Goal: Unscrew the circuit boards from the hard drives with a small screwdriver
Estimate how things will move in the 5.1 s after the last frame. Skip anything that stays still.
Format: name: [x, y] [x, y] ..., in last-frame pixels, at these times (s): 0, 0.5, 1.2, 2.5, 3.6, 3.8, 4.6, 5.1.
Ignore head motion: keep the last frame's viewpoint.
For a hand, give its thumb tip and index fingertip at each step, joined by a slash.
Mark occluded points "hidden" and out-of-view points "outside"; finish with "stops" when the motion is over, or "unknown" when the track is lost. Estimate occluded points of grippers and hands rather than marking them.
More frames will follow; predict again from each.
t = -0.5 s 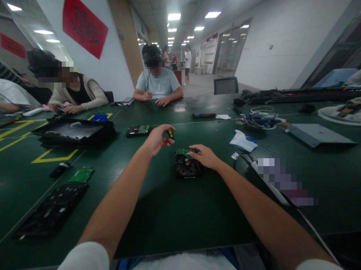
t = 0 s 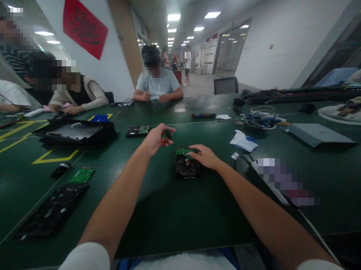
left hand: [168, 129]/[175, 131] [173, 131]/[178, 135] [170, 129]/[171, 131] [174, 128]/[176, 129] [176, 134]/[174, 122] [179, 134]/[174, 125] [173, 131]/[175, 123] [174, 131]/[172, 124]

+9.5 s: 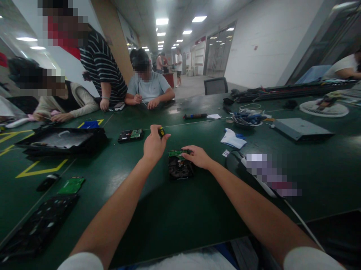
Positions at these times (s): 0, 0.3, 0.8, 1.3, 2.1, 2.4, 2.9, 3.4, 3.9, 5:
left hand: [168, 135]/[161, 127] [164, 135]/[164, 125] [166, 135]/[167, 127] [168, 135]/[167, 128] [164, 134]/[163, 127] [166, 135]/[165, 126] [167, 136]/[167, 126] [169, 136]/[166, 128] [173, 138]/[170, 130] [165, 134]/[168, 125]

